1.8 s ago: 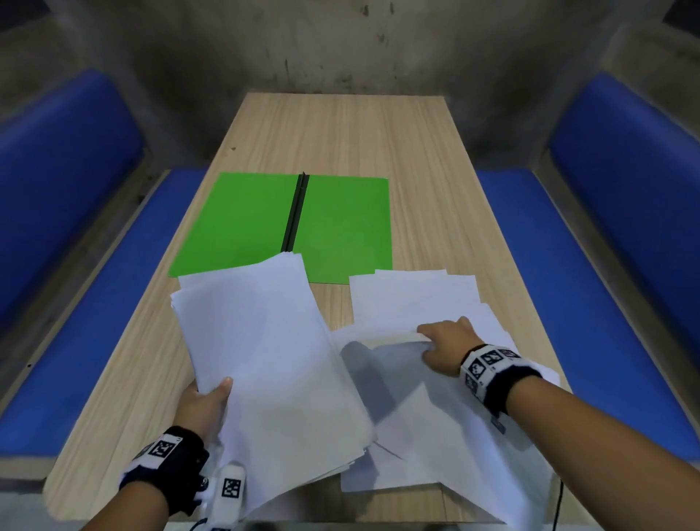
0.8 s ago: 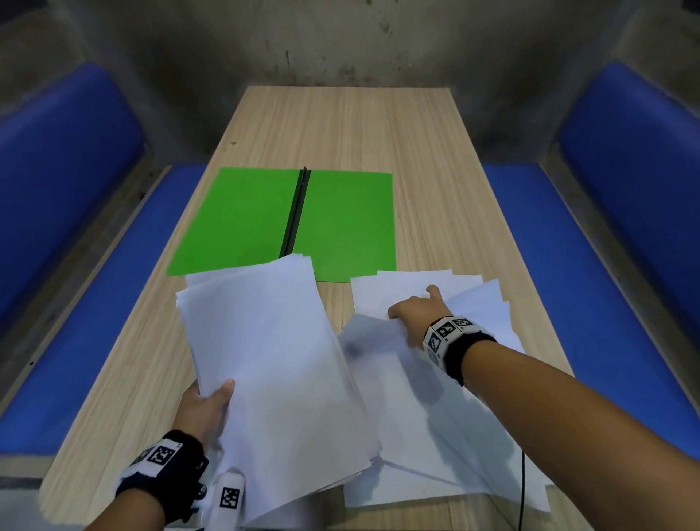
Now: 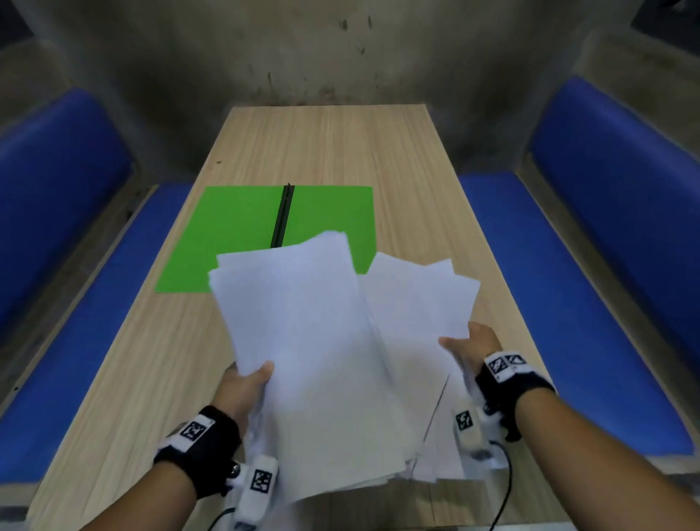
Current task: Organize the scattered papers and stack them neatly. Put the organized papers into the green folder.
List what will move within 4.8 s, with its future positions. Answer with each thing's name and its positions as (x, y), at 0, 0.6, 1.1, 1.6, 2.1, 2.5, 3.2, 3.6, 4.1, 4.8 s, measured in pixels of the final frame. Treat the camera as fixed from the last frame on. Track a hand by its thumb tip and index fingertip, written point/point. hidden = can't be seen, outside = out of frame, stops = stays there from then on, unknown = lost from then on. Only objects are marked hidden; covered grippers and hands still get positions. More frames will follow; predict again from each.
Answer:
stack of white papers: (315, 367) (369, 372) (365, 371) (365, 375) (359, 380) (364, 343) (353, 272) (352, 297) (347, 283) (345, 310)
left hand: (270, 366)/(268, 358) (303, 351)/(300, 342) (327, 353)/(311, 326) (320, 358)/(317, 351) (326, 339)/(313, 344) (322, 326)/(318, 308) (301, 298)/(293, 266) (297, 290)/(282, 265) (294, 282)/(291, 270) (291, 314)/(277, 284)
right hand: (440, 338)/(453, 330) (436, 354)/(457, 344) (399, 356)/(438, 341) (410, 349)/(433, 348) (405, 346)/(425, 345) (400, 316)/(412, 310) (382, 307)/(407, 265) (407, 287)/(443, 247) (413, 289)/(437, 244) (397, 313)/(434, 274)

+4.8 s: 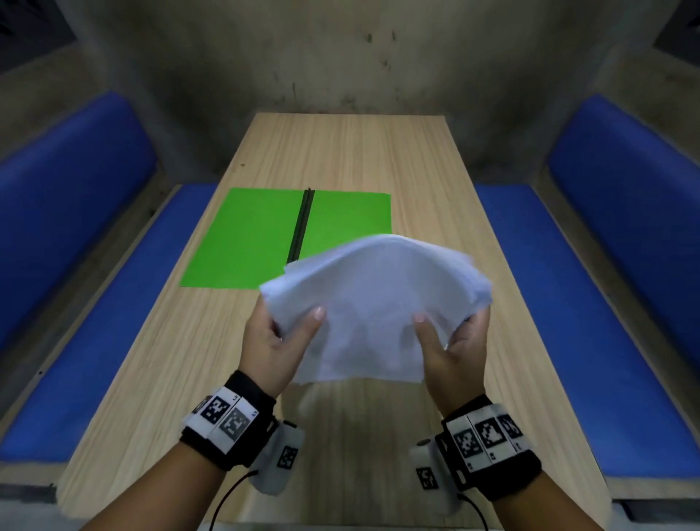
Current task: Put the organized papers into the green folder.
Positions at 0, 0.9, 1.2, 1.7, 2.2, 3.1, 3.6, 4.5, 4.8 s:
stack of white papers: (372, 307) (369, 310) (374, 304) (371, 304) (358, 279) (365, 316) stops
left hand: (322, 307)/(307, 280) (315, 263)/(300, 240) (304, 254)/(297, 240) (348, 254)/(376, 180) (320, 219)/(319, 221) (286, 333)/(262, 311) (267, 271)/(252, 274) (248, 274)/(254, 265) (239, 268)/(249, 258)
right hand: (420, 312)/(458, 276) (453, 267)/(457, 234) (443, 279)/(478, 245) (423, 294)/(427, 271) (444, 314)/(471, 301) (434, 330)/(453, 311) (460, 282)/(460, 304) (470, 285)/(460, 298) (467, 282)/(458, 295)

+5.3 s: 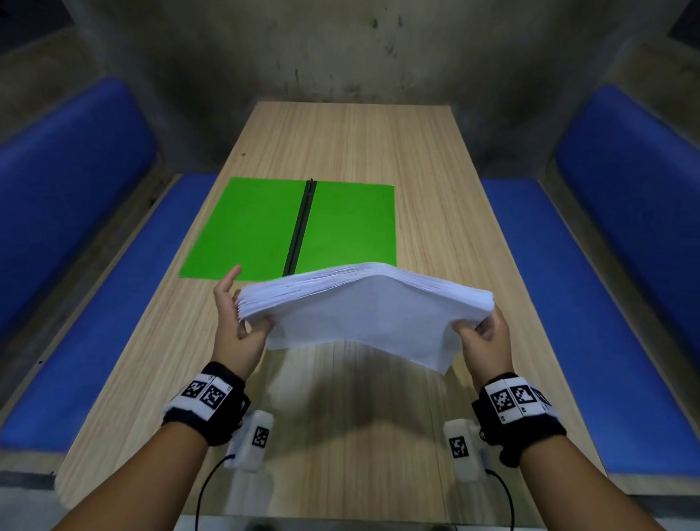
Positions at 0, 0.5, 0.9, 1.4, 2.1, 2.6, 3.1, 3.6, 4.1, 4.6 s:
stack of white papers: (365, 309) (364, 293) (360, 310) (356, 310) (373, 313) (397, 281) (374, 253) (368, 292) stops
left hand: (274, 315)/(245, 270) (261, 304)/(267, 286) (264, 318)/(271, 304) (262, 321)/(266, 301) (365, 291)/(389, 254) (336, 263)/(343, 266) (299, 268)/(289, 234) (296, 275)/(252, 227) (290, 252)/(275, 208) (305, 304)/(307, 280)
right hand: (456, 324)/(457, 300) (462, 307)/(463, 289) (454, 322)/(453, 309) (444, 326)/(441, 309) (445, 322)/(442, 310) (455, 289)/(461, 281) (449, 253)/(449, 237) (438, 272)/(493, 222) (456, 265)/(479, 219) (437, 301)/(431, 268)

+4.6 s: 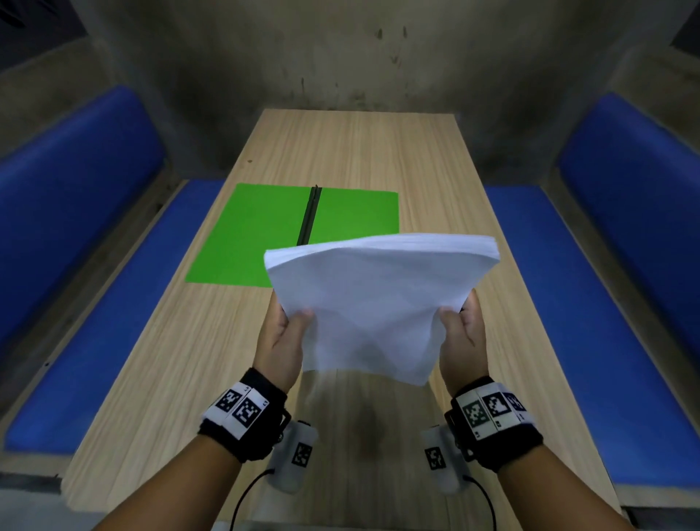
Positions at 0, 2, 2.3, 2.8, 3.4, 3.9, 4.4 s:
stack of white papers: (377, 303) hidden (372, 324) (371, 361) (370, 378) (379, 380) hidden
green folder with black spine: hidden hidden (308, 259) (309, 358) (305, 371) (350, 374) (389, 370)

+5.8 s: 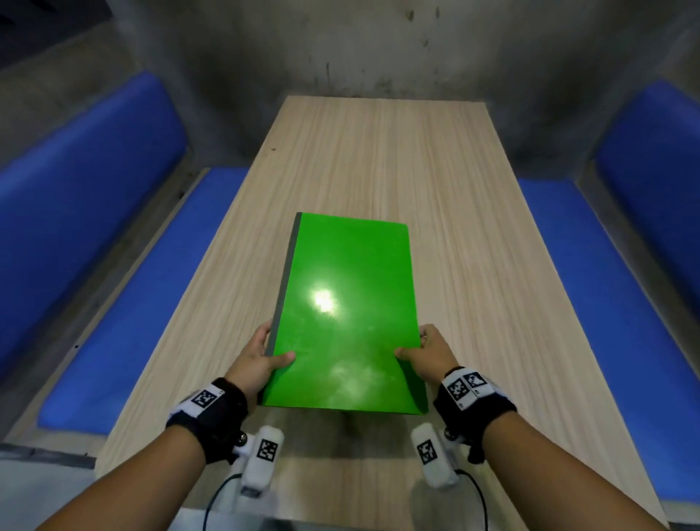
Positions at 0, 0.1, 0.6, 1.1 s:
green folder with black spine: (348, 312) (328, 295) (298, 270) (298, 273)
left hand: (295, 357)/(289, 323) (276, 335)/(271, 306) (257, 303)/(243, 294) (259, 304)/(238, 289)
right hand: (395, 353)/(408, 339) (372, 332)/(386, 322) (332, 298)/(353, 293) (330, 299)/(354, 287)

